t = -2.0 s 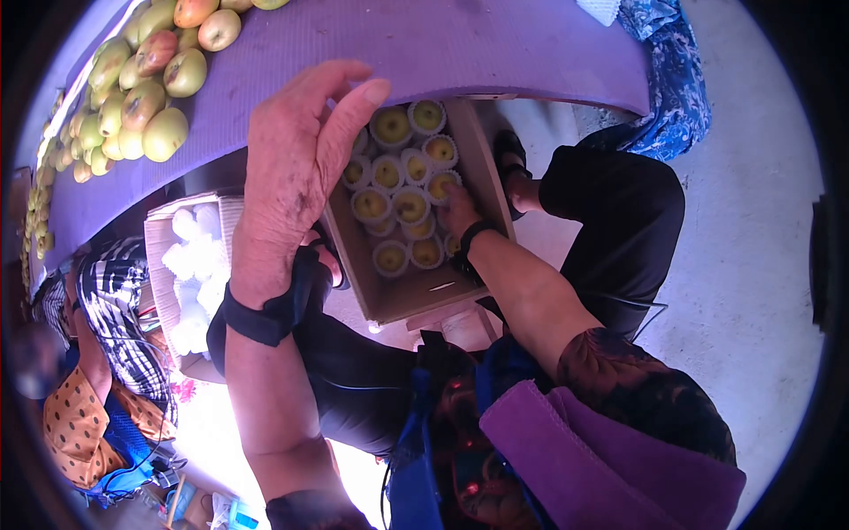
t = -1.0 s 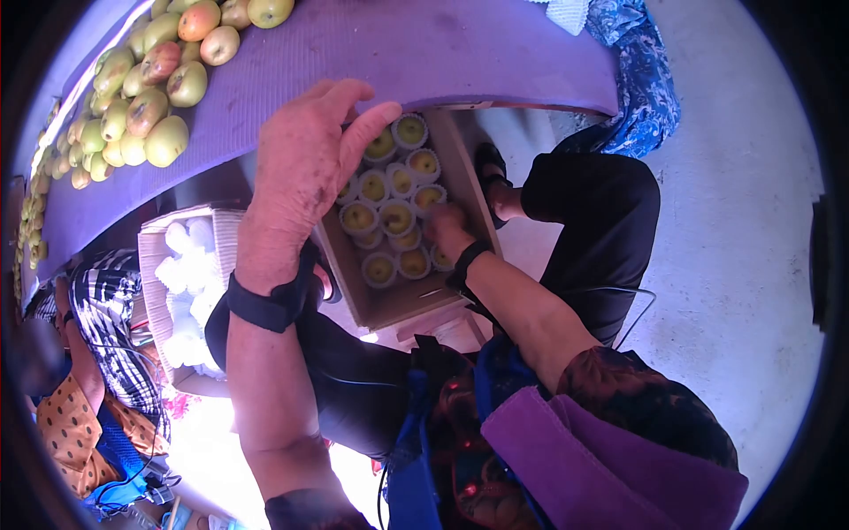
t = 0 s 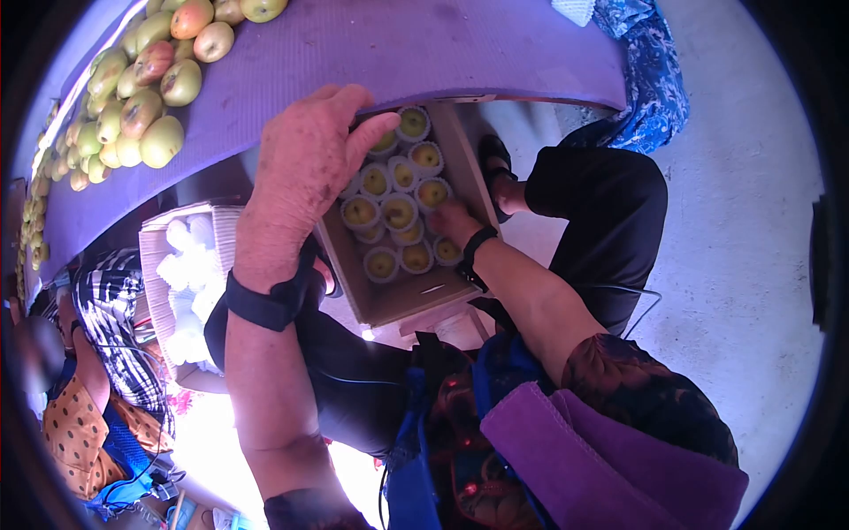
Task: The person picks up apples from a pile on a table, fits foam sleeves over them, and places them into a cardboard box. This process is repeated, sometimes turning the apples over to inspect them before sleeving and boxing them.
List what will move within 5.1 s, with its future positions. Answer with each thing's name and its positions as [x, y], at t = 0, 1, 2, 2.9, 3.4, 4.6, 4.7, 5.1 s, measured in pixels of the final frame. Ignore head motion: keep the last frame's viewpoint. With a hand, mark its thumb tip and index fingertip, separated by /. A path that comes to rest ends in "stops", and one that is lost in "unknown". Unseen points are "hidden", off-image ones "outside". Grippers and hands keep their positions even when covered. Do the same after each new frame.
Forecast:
white foam net sleeve: hidden hidden outside outside outside [268, 32] [269, 33] [268, 24]
left hand: [386, 120]/[364, 105] [334, 89]/[313, 85] [349, 87]/[331, 78] [361, 74]/[347, 50] [363, 44]/[340, 14] [267, 63]/[250, 58] stops
right hand: [429, 214]/[429, 212] [418, 179]/[410, 182] [385, 47]/[381, 26] outside outside outside outside outside

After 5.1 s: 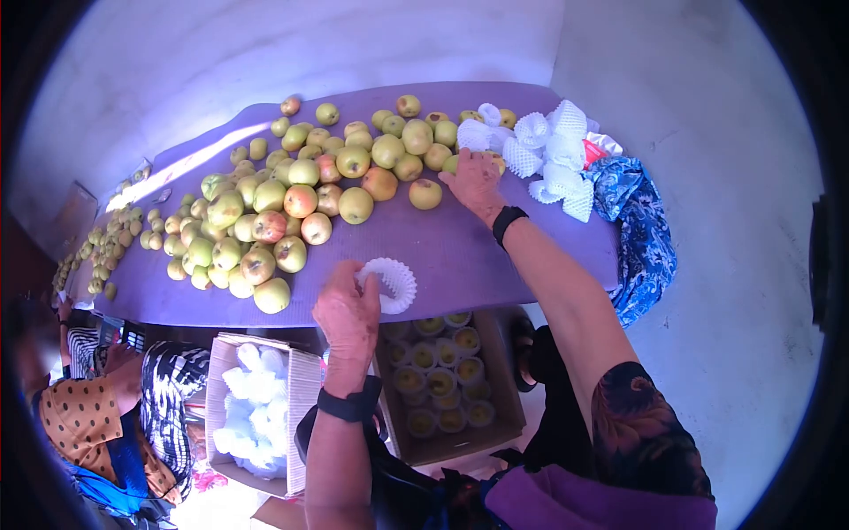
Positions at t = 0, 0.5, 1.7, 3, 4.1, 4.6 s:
white foam net sleeve: [387, 285] [388, 290] [422, 295] [432, 292] [408, 281] [421, 274]
green apple with a brown spot: [455, 167] [460, 174] [435, 288] [424, 284] [399, 275] [416, 265]
left hand: [370, 276]/[358, 268] [374, 277]/[361, 268] [404, 275]/[402, 273] [415, 277]/[399, 256] [384, 273]/[378, 263] [391, 273]/[387, 266]
right hand: [442, 177]/[463, 159] [454, 187]/[466, 160] [442, 313]/[428, 264] [435, 309]/[423, 234] [416, 293]/[420, 259] [417, 293]/[425, 249]

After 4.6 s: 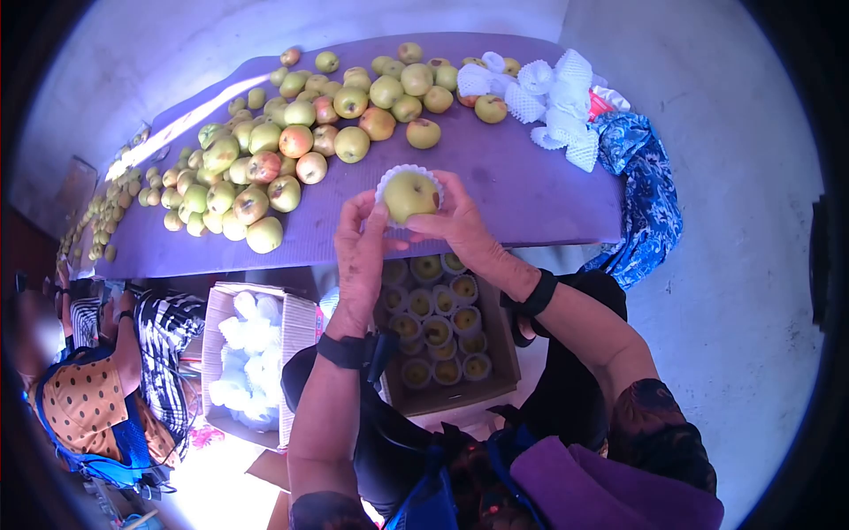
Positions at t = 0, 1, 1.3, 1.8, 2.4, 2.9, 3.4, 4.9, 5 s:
white foam net sleeve: [409, 195] [403, 224] [393, 229] [392, 226] [394, 231] [386, 226] [404, 218] [412, 199] [413, 208]
green apple with a brown spot: [409, 197] [404, 229] [393, 233] [392, 226] [394, 231] [381, 228] [406, 231] [412, 196] [415, 204]
left hand: [382, 204]/[379, 198] [383, 216]/[367, 200] [383, 222]/[381, 210] [386, 222]/[375, 202] [410, 240]/[370, 206] [405, 237]/[355, 208] [407, 242]/[368, 199] [363, 209]/[357, 194] [336, 202]/[343, 197]
right hand: [408, 224]/[418, 181] [412, 262]/[406, 199] [410, 257]/[402, 193] [421, 226]/[409, 204] [422, 216]/[408, 206] [416, 227]/[405, 215] [411, 234]/[408, 200] [424, 195]/[416, 169] [431, 196]/[419, 166]

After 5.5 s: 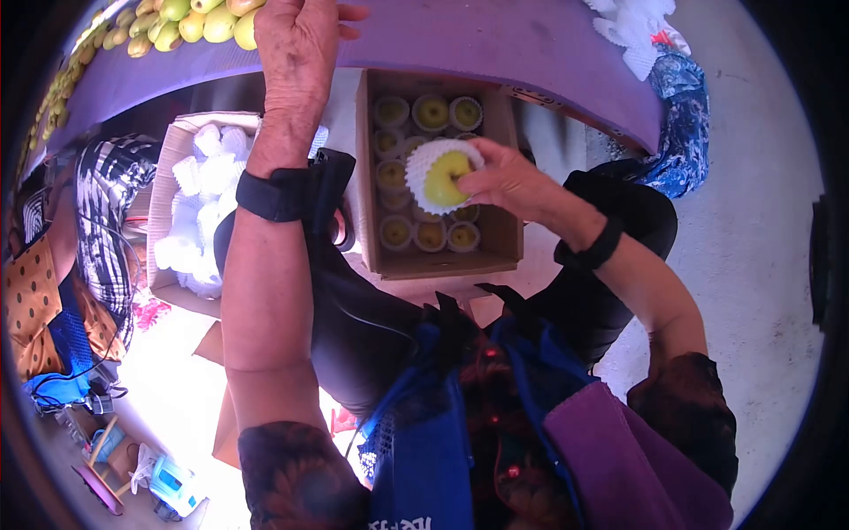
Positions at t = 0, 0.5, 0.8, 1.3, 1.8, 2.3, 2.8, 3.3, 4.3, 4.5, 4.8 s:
white foam net sleeve: [442, 176] [399, 211] [398, 209] [397, 210] [395, 207] [395, 209] [395, 210] [394, 210] [401, 209] stops
green apple with a brown spot: [447, 178] [399, 211] [398, 209] [397, 210] [395, 207] [395, 209] [395, 210] [394, 210] [401, 209] stops
left hand: outside outside outside/[359, 3] outside/[384, 10] [408, 8]/[394, 18] [413, 24]/[404, 16] [416, 21]/[403, 16] [416, 21]/[409, 13] [477, 32]/[444, 40] stops
right hand: [457, 183]/[446, 155] [399, 210]/[410, 200] [395, 207]/[403, 203] [399, 222]/[395, 212] [397, 204]/[393, 208] [397, 204]/[392, 207] [393, 213]/[393, 210] [395, 207]/[395, 209] [539, 117]/[525, 104] [565, 72]/[564, 52] [587, 50]/[593, 35]

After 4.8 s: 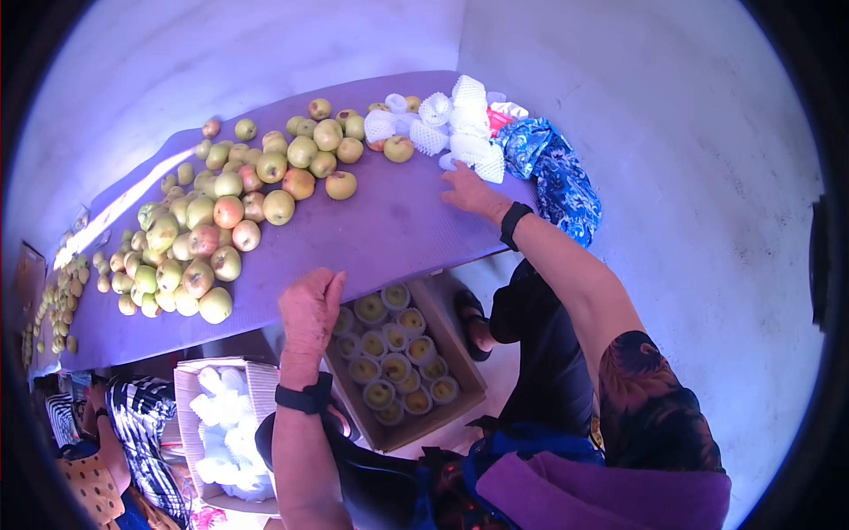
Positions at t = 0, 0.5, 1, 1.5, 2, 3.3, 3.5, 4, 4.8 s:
white foam net sleeve: [454, 160] [455, 167] [366, 238] [336, 281] [321, 283] [335, 263] [335, 262] [334, 260] [328, 271]
yellow apple with a red blush: [341, 185] [341, 185] [341, 185] [341, 185] [341, 185] [336, 257] [340, 254] [340, 258] [329, 271]
left hand: [341, 275]/[326, 289] [349, 276]/[334, 289] [339, 263]/[336, 259] [319, 283]/[312, 270] [306, 280]/[294, 274] [317, 259]/[310, 262] [315, 257]/[313, 263] [309, 261]/[310, 264] [328, 274]/[311, 254]
right hand: [443, 198]/[443, 178] [468, 148]/[466, 142] [389, 247]/[379, 238] [372, 301]/[356, 294] [352, 190]/[357, 157] [350, 268]/[328, 236] [351, 270]/[333, 240] [350, 282]/[339, 237] [346, 289]/[332, 240]

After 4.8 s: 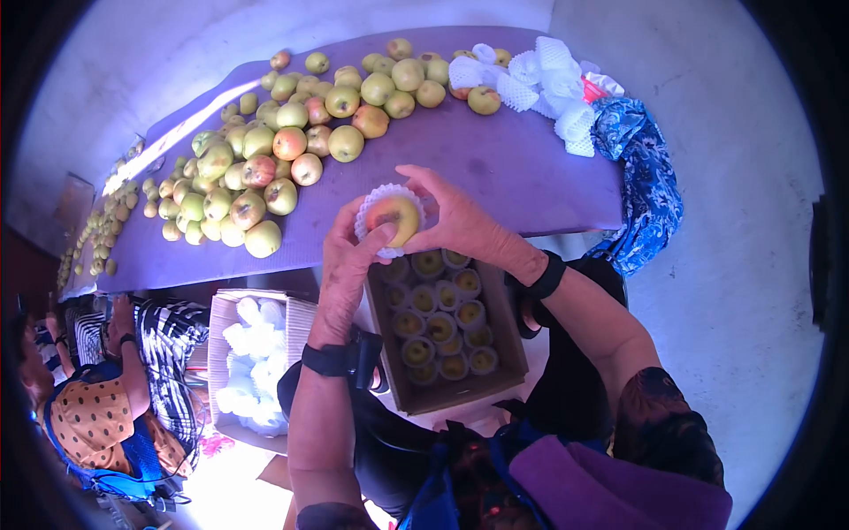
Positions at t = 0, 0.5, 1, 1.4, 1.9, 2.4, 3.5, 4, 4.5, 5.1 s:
white foam net sleeve: [390, 220] [387, 212] [400, 216] [394, 213] [388, 218] [421, 236] [453, 357] stops
yellow apple with a red blush: [391, 220] [386, 213] [398, 215] [398, 212] [395, 217] [425, 233] [451, 358] stops
left hand: [390, 224]/[375, 198] [385, 219]/[365, 193] [398, 218]/[380, 194] [405, 219]/[384, 197] [398, 219]/[385, 195] [316, 217]/[327, 207] [335, 254]/[326, 237] [354, 260]/[343, 242] [365, 263]/[354, 250] [365, 267]/[354, 254]
right hand: [407, 244]/[400, 187] [422, 220]/[405, 188] [412, 245]/[404, 179] [402, 246]/[407, 191] [389, 245]/[394, 198] [428, 256]/[428, 207] [461, 367]/[450, 343] [452, 363]/[453, 346] [448, 368]/[448, 338] [450, 357]/[451, 343]

